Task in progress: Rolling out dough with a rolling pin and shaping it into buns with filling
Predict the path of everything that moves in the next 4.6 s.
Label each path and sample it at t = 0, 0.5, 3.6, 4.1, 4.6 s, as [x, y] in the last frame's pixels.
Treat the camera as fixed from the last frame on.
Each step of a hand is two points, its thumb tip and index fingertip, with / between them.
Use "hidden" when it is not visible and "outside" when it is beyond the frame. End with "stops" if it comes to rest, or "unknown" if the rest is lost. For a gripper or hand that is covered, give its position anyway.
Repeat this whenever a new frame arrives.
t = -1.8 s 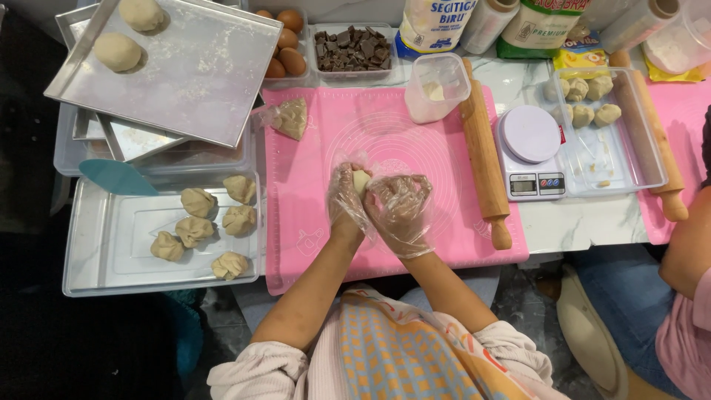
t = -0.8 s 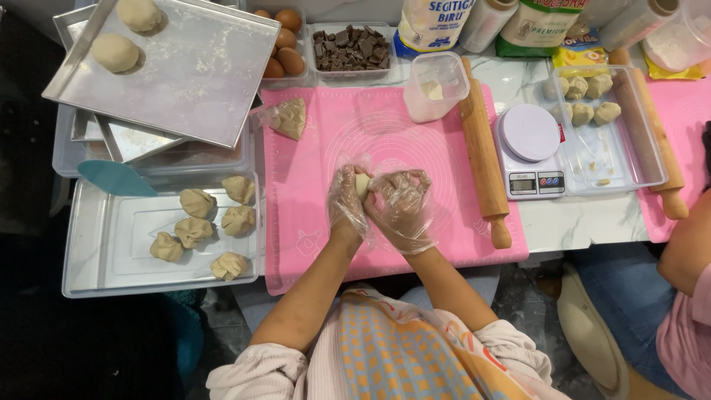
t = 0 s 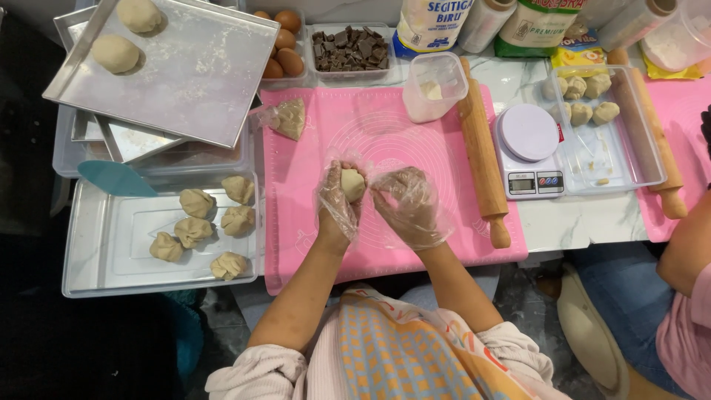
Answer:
left hand: [336, 162]/[347, 169] [346, 165]/[354, 170] [334, 186]/[337, 160] [348, 179]/[344, 159] [350, 170]/[335, 144]
right hand: [371, 189]/[374, 189] [380, 191]/[381, 191] [365, 189]/[375, 160] [359, 166]/[366, 147] [364, 184]/[364, 158]

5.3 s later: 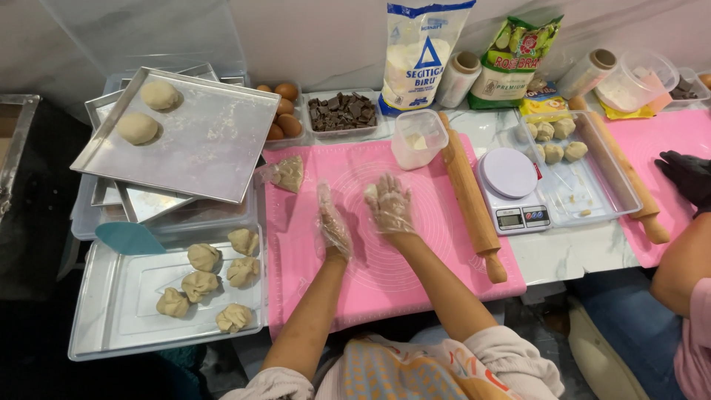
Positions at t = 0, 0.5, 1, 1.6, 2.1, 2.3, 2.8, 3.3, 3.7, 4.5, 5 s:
pale dough ball: [374, 194] [367, 210] stops
left hand: [334, 206]/[325, 190] [316, 206]/[326, 193] [331, 213]/[327, 192] [323, 207]/[326, 187] [329, 207]/[321, 189] [333, 195]/[327, 184] [314, 204]/[318, 187] [311, 204]/[324, 188] [311, 210]/[320, 185] [318, 200]/[326, 185] [329, 205]/[325, 185]
right hand: [364, 203]/[378, 178] [390, 201]/[385, 184] [370, 212]/[384, 195] [361, 207]/[376, 185] [403, 217]/[395, 203] [357, 224]/[342, 209] [340, 223]/[336, 199] [345, 223]/[342, 203] [357, 218]/[359, 192] [426, 142]/[426, 131] [415, 139]/[415, 127]

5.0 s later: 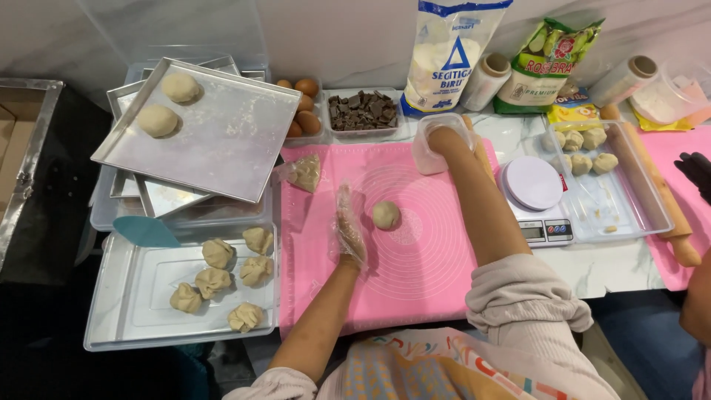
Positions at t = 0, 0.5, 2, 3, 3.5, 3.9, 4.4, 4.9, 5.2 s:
pale dough ball: [386, 214] [386, 214] [386, 214] [387, 233] [376, 228] [378, 219] [379, 220] [377, 223] [372, 213]
left hand: [344, 210]/[341, 189] [348, 206]/[338, 186] [326, 227]/[329, 199] [358, 215]/[325, 193] [352, 220]/[327, 196] [350, 211]/[339, 203] [393, 213]/[384, 207] [372, 210]/[371, 204] [362, 209]/[368, 196]
right hand: [437, 144]/[437, 132] [443, 211]/[445, 213] [424, 174]/[421, 172] [377, 239]/[383, 216] [398, 214]/[399, 202] [363, 229]/[372, 204] [374, 218]/[381, 205] [365, 224]/[372, 200] [368, 226]/[384, 197]

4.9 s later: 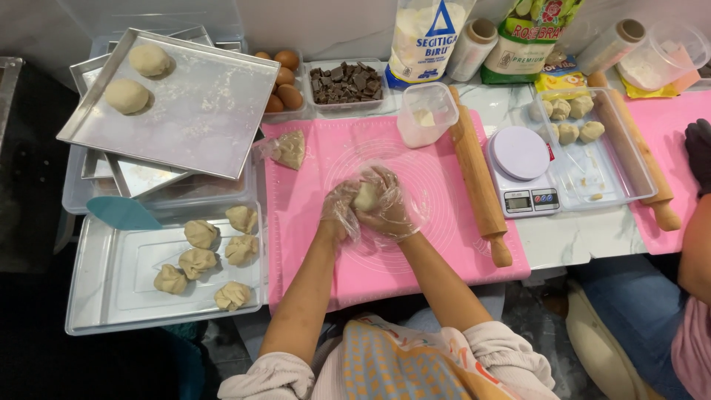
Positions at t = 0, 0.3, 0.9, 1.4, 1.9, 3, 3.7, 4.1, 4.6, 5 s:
pale dough ball: [367, 197] [361, 186] [350, 187] [349, 188] [342, 190] [351, 186] [355, 191] [357, 187] [353, 184] [347, 189]
left hand: [361, 184]/[360, 178] [351, 182]/[356, 169] [340, 178]/[345, 170] [338, 176]/[348, 169] [329, 173]/[339, 175] [338, 177]/[351, 170] [332, 175]/[365, 174] [330, 173]/[362, 170] [336, 175]/[361, 168] [343, 177]/[359, 171]
right hand: [355, 197]/[361, 172] [357, 200]/[373, 169] [360, 194]/[361, 186] [353, 198]/[356, 192] [343, 202]/[347, 191] [353, 197]/[355, 187] [361, 197]/[364, 192] [356, 196]/[355, 185] [370, 167]/[378, 166] [348, 205]/[351, 194]

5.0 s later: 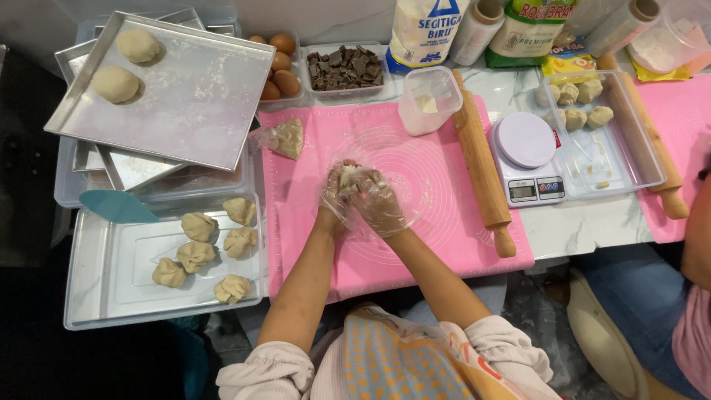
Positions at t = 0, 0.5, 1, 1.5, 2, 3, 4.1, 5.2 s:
pale dough ball: [349, 178] [354, 180] [352, 179] [365, 178] [368, 181] [346, 184] [347, 187] [340, 188]
left hand: [344, 166]/[361, 159] [351, 171]/[361, 164] [344, 168]/[358, 161] [295, 160]/[307, 139] [277, 166]/[306, 133] [325, 164]/[353, 156] [335, 168]/[347, 172] [332, 174]/[346, 168]
right hand: [349, 194]/[352, 183] [359, 187]/[357, 181] [355, 188]/[357, 183] [364, 188]/[364, 177] [331, 240]/[331, 236] [346, 199]/[348, 175] [345, 196]/[348, 192] [345, 193]/[346, 193]

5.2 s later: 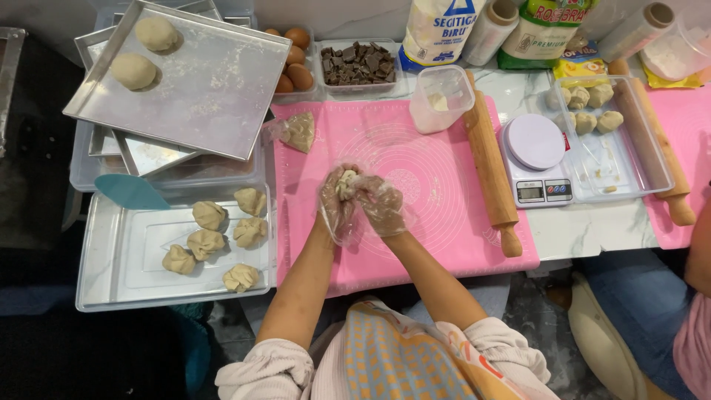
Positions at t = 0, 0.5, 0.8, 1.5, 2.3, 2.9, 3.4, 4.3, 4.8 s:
pale dough ball: [348, 183] [346, 184] [344, 183] [348, 181] [349, 181] [381, 181] [365, 205] [387, 196] [398, 192]
left hand: [341, 170]/[354, 164] [338, 169]/[347, 167] [326, 164]/[349, 165] [331, 156]/[360, 172] [323, 154]/[362, 161] [331, 183]/[358, 162] [355, 176]/[366, 183] [350, 192]/[370, 173] [368, 200]/[337, 168]
right hand: [353, 189]/[354, 188] [351, 189]/[353, 187] [362, 187]/[363, 182] [364, 183]/[366, 180] [381, 178]/[374, 177] [381, 174]/[380, 156] [403, 181]/[395, 177] [378, 182]/[367, 169] [390, 179]/[386, 182]

